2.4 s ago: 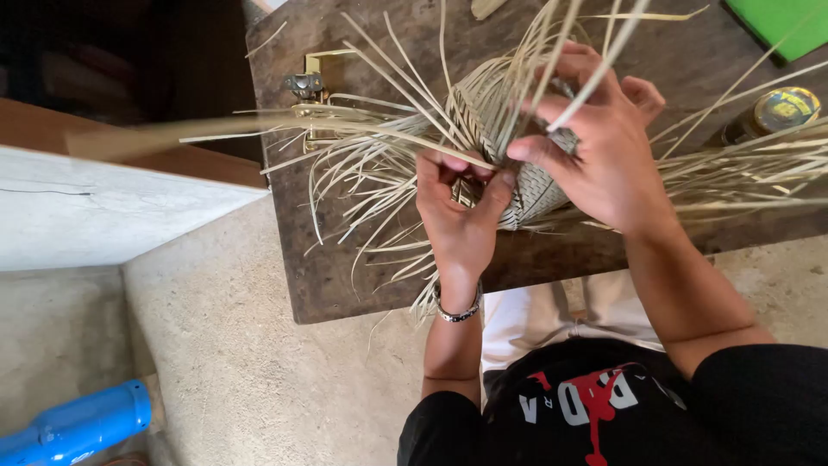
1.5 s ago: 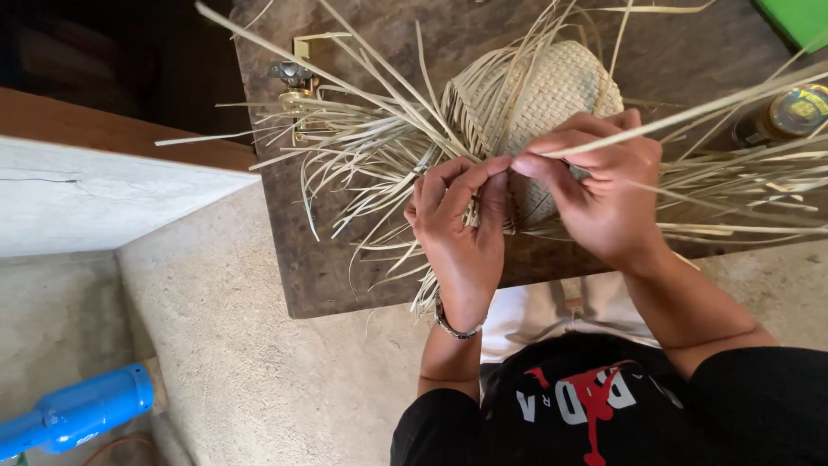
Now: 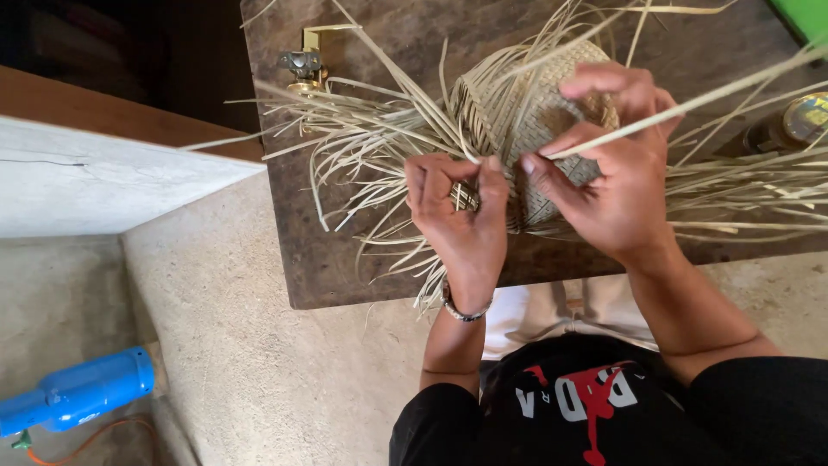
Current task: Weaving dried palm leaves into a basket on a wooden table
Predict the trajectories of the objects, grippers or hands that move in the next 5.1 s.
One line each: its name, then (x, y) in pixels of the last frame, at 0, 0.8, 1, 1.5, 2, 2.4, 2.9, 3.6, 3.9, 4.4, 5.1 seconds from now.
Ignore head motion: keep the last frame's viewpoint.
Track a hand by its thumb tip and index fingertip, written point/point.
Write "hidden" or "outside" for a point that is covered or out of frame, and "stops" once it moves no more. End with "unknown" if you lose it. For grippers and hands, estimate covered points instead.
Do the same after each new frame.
partly woven palm leaf basket: (530, 129) (547, 120) (550, 114) (552, 116) (545, 115) (541, 108) (537, 102) (537, 124) (527, 123) (509, 130) (503, 130)
left hand: (490, 160)/(480, 175) (517, 179)/(487, 187) (505, 170)/(496, 179) (517, 184)/(509, 186) (524, 221)/(486, 202) (520, 206)/(478, 196) (521, 184)/(485, 167) (417, 200)/(371, 185) (532, 142)/(520, 140) (384, 91)/(379, 126) (495, 139)/(492, 139)
right hand: (522, 156)/(544, 155) (529, 152)/(553, 165) (533, 152)/(554, 166) (535, 152)/(559, 168) (530, 152)/(554, 167) (530, 150)/(551, 166) (531, 148)/(551, 163) (522, 154)/(543, 155) (516, 161)/(538, 158) (509, 159)/(526, 161) (498, 142)/(509, 118)

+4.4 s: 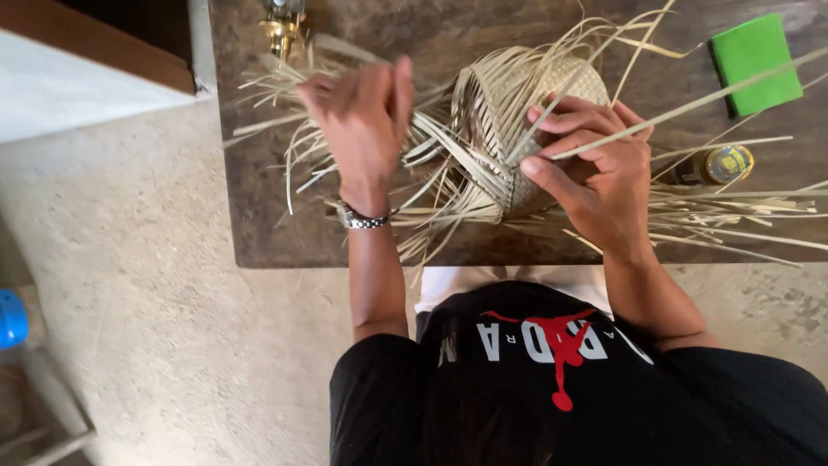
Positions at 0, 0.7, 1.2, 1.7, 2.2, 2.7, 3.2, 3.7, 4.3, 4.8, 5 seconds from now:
partly woven palm leaf basket: (524, 132) (527, 134) (533, 130) (533, 133) (533, 133) (533, 132) (526, 129) (533, 131) (534, 115) stops
left hand: (409, 67)/(393, 99) (518, 141)/(513, 140) (521, 136)/(521, 147) (516, 159)/(521, 159) (522, 158)/(521, 150) (508, 150)/(516, 162) (523, 164)/(512, 143) (518, 164)/(511, 149) (500, 137)/(490, 155) (508, 141)/(500, 152) (513, 147)/(506, 150)
right hand: (521, 160)/(532, 164) (522, 146)/(532, 124) (538, 124)/(539, 139) (551, 121)/(551, 129) (521, 160)/(522, 159) (529, 177)/(527, 172) (508, 148)/(508, 150) (521, 159)/(527, 157) (531, 134)/(544, 161) (521, 166)/(524, 152) (519, 161)/(522, 158)

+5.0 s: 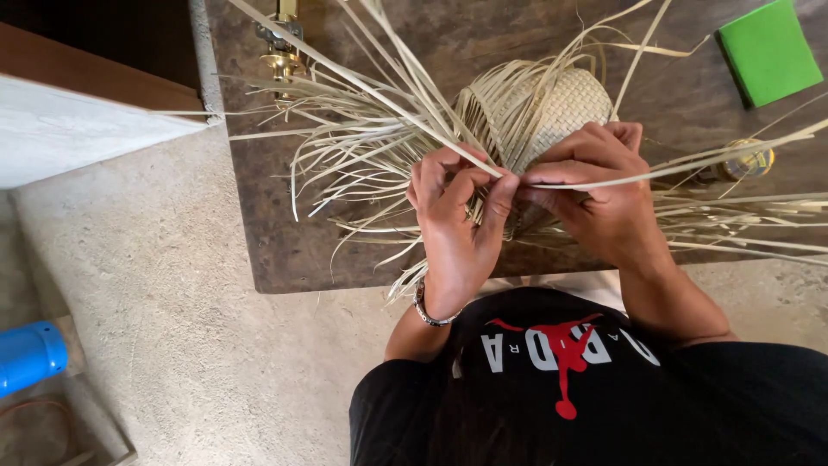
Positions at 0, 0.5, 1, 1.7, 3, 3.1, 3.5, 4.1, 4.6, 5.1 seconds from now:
partly woven palm leaf basket: (530, 148) (525, 150) (525, 154) (530, 154) (546, 145) (548, 144) (545, 129) (548, 128) (538, 145) (521, 151)
left hand: (512, 179)/(506, 180) (501, 178)/(492, 192) (497, 173)/(480, 201) (509, 171)/(481, 158) (501, 163)/(490, 191) (505, 160)/(489, 186) (531, 213)/(447, 180) (513, 187)/(454, 141) (510, 175)/(529, 178) (503, 172)/(491, 156)
right hand: (520, 189)/(523, 185) (515, 186)/(520, 184) (519, 187)/(530, 183) (521, 191)/(527, 174) (534, 184)/(542, 185) (533, 187)/(544, 188) (533, 181)/(539, 178) (530, 178)/(532, 181) (518, 186)/(530, 182) (559, 100)/(569, 76)

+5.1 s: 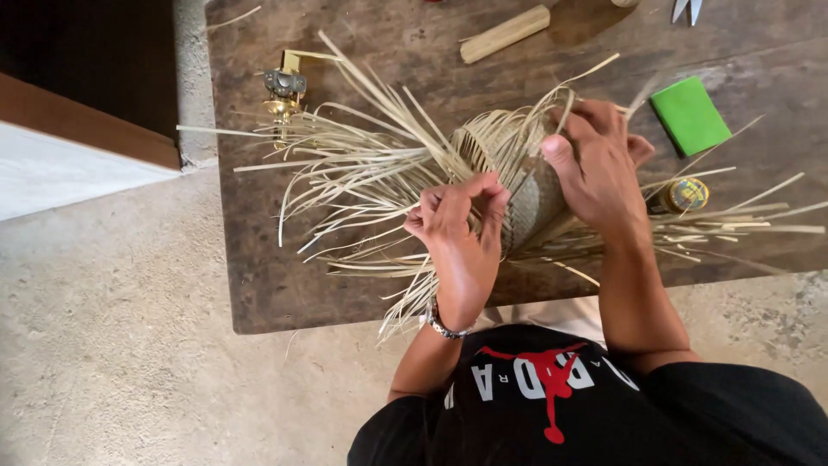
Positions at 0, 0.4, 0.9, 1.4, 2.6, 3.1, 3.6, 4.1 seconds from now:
left hand: (505, 189)/(496, 174) (500, 192)/(492, 180) (508, 187)/(501, 169) (516, 193)/(489, 148) (499, 190)/(426, 145) (501, 189)/(502, 186) stops
right hand: (547, 133)/(550, 119) (520, 190)/(527, 178) (520, 177)/(527, 177) (542, 163)/(555, 149) (533, 154)/(538, 146) (523, 180)/(529, 179) (514, 181)/(502, 174) (517, 186)/(520, 181)

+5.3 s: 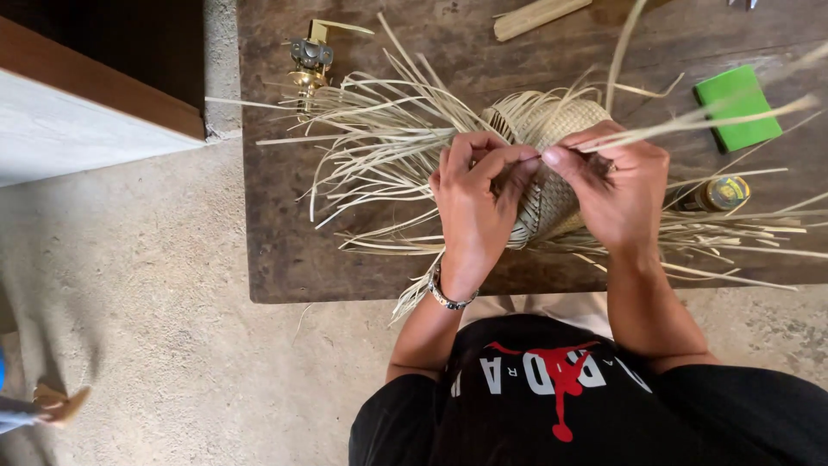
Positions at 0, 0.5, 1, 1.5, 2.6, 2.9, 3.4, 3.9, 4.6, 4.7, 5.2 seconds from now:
left hand: (534, 158)/(532, 155) (536, 158)/(532, 149) (546, 156)/(531, 148) (522, 140)/(505, 162) (532, 143)/(530, 149) (541, 152)/(528, 147) (524, 135)/(517, 146) (521, 144)/(490, 131) (521, 147)/(519, 130) (512, 154)/(517, 129) (523, 146)/(523, 135)
right hand: (547, 150)/(555, 150) (543, 120)/(543, 133) (542, 157)/(547, 158) (546, 145)/(558, 156) (548, 128)/(542, 129) (518, 125)/(543, 114) (542, 134)/(551, 142) (554, 117)/(569, 116) (531, 146)/(536, 138) (520, 158)/(517, 135) (537, 143)/(541, 134)

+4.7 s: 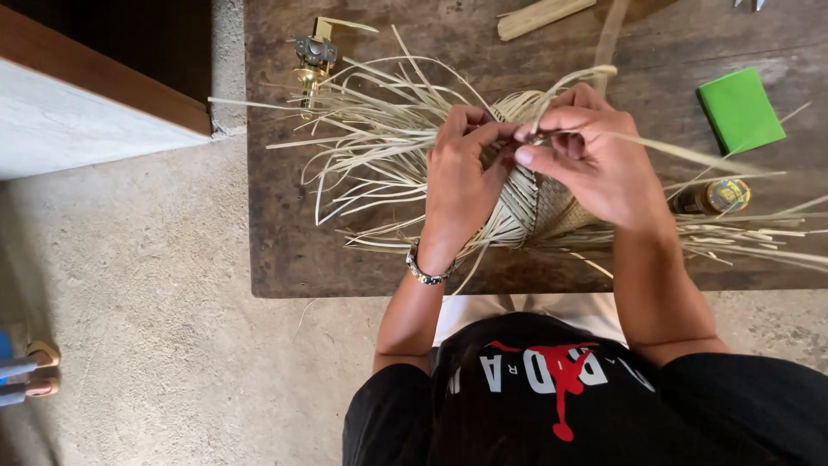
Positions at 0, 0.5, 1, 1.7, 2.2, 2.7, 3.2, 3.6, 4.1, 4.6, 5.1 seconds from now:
partly woven palm leaf basket: (538, 166) (536, 167) (538, 167) (539, 159) (539, 155) (546, 146) (556, 145) (559, 139) (557, 147) (553, 145) (558, 130)
left hand: (511, 152)/(517, 127) (522, 144)/(522, 133) (530, 144)/(530, 133) (521, 124)/(515, 140) (472, 98)/(468, 101) (546, 162)/(504, 183) (514, 132)/(504, 161) (540, 173)/(524, 178) (536, 213)/(470, 173) (546, 220)/(472, 186) (545, 167)/(487, 120)
right hand: (519, 155)/(517, 133) (536, 141)/(540, 132) (515, 117)/(523, 115) (541, 128)/(554, 140) (542, 134)/(562, 146) (543, 130)/(577, 146) (546, 134)/(578, 148) (549, 131)/(585, 145) (549, 134)/(582, 146) stops

